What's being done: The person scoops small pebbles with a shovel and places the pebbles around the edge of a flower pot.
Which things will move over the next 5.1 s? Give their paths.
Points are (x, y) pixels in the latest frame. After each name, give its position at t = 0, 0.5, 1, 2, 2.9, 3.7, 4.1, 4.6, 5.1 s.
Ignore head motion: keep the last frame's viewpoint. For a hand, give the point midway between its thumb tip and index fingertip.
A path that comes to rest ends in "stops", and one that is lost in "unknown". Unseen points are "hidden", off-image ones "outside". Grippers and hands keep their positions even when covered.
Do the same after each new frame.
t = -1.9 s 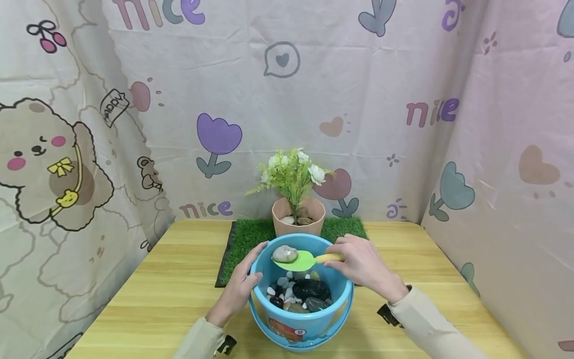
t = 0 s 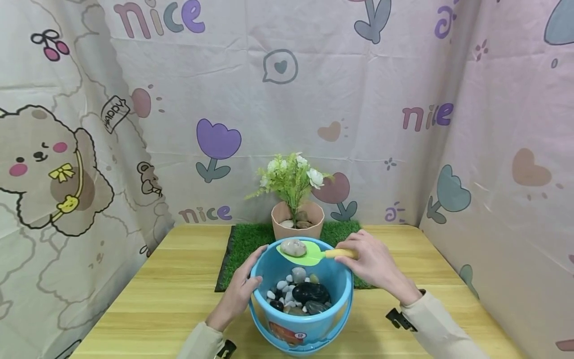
green toy shovel with yellow handle: (315, 254) (319, 247) (319, 242) (317, 230) (311, 218) (308, 219) (309, 218) stops
speckled beige pebble: (293, 247) (298, 239) (299, 234) (300, 224) (296, 215) hidden hidden hidden hidden
right hand: (330, 258) (334, 252) (334, 248) (330, 233) (319, 220) (316, 217) (319, 216) (321, 218) (323, 219)

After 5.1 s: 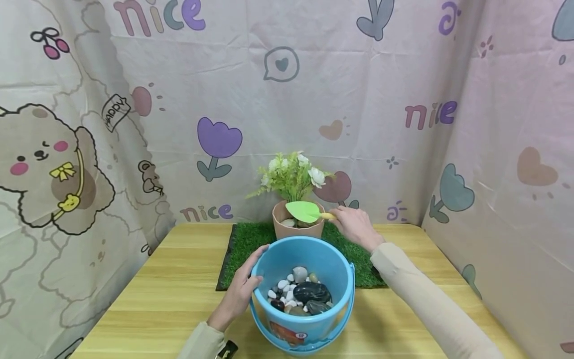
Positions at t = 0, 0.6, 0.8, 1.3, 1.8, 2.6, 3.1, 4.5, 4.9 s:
green toy shovel with yellow handle: (312, 213) (312, 220) (311, 225) (313, 235) (313, 249) (312, 264) (316, 276) (313, 279) (311, 270)
pair of small pebbles, grey and olive: (304, 274) (304, 274) (304, 274) (304, 274) (304, 274) (304, 274) (304, 274) (303, 273) (295, 265)
right hand: (324, 218) (325, 231) (324, 238) (324, 245) (326, 256) (326, 270) (328, 277) (324, 279) (324, 274)

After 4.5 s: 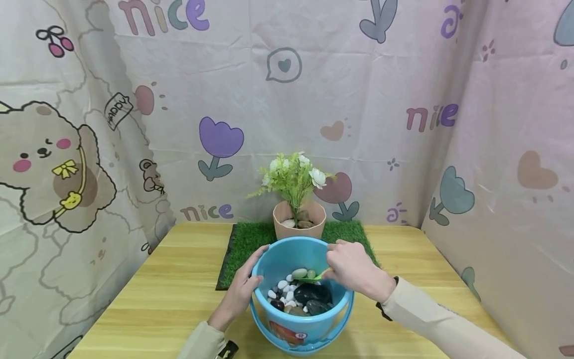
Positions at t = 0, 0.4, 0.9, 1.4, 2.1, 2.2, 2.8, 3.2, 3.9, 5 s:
green toy shovel with yellow handle: (314, 279) (312, 270) (308, 267) (314, 263) (313, 257) (314, 257) (314, 256) (315, 255) (315, 254) (318, 232)
pair of small pebbles, grey and olive: (303, 273) (295, 265) (293, 261) (298, 259) (294, 253) (294, 253) (295, 252) (295, 251) (294, 250) (299, 225)
right hand: (325, 280) (324, 275) (321, 272) (324, 265) (325, 259) (325, 259) (325, 259) (326, 258) (325, 257) (327, 236)

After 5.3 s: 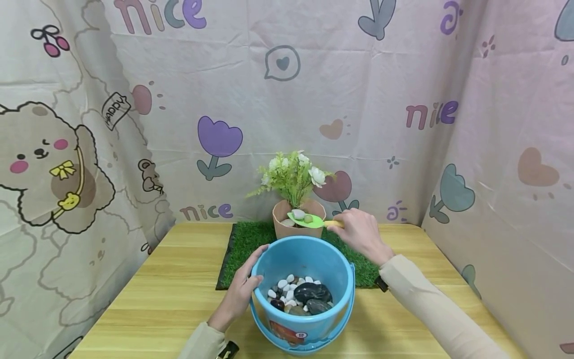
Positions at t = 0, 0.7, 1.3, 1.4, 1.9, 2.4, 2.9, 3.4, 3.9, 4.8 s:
green toy shovel with yellow handle: (318, 222) (320, 217) (321, 214) (320, 213) (322, 213) (322, 217) (323, 217) (326, 223) (321, 244) (318, 262)
pair of small pebbles, grey and olive: (301, 215) (308, 210) (312, 207) (311, 209) (310, 218) stops
right hand: (326, 230) (327, 224) (329, 221) (330, 221) (330, 221) (330, 226) (332, 228) (335, 236) (332, 255) (330, 267)

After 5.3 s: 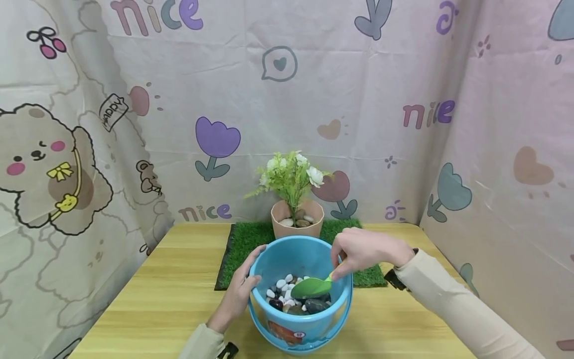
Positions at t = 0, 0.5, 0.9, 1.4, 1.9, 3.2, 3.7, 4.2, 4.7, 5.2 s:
green toy shovel with yellow handle: (319, 286) (325, 296) (327, 285) (322, 271) (318, 283) (310, 280) (316, 295) (317, 293) (308, 276) (306, 273)
smooth brown pebble: (295, 310) (295, 310) (295, 310) (295, 310) (295, 310) (295, 310) (295, 310) (299, 288) (289, 272) (288, 271)
right hand: (333, 281) (331, 285) (328, 279) (328, 266) (329, 274) (324, 277) (331, 286) (326, 288) (316, 277) (313, 276)

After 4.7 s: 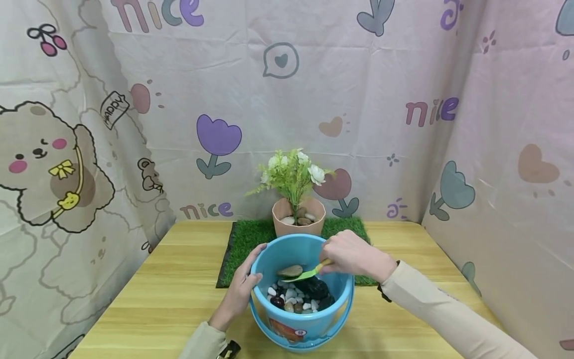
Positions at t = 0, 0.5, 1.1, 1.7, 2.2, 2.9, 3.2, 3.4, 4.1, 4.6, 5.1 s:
green toy shovel with yellow handle: (309, 274) (307, 271) (306, 265) (307, 261) (305, 262) (303, 262) (303, 261) (302, 261) (308, 258) (314, 252) (319, 245)
smooth brown pebble: (291, 271) (289, 270) (283, 264) (285, 260) (282, 261) (280, 260) (279, 259) (279, 259) (283, 254) (289, 247) (295, 242)
right hand: (318, 276) (314, 275) (314, 268) (315, 263) (312, 264) (312, 263) (312, 263) (312, 263) (317, 260) (323, 253) (328, 247)

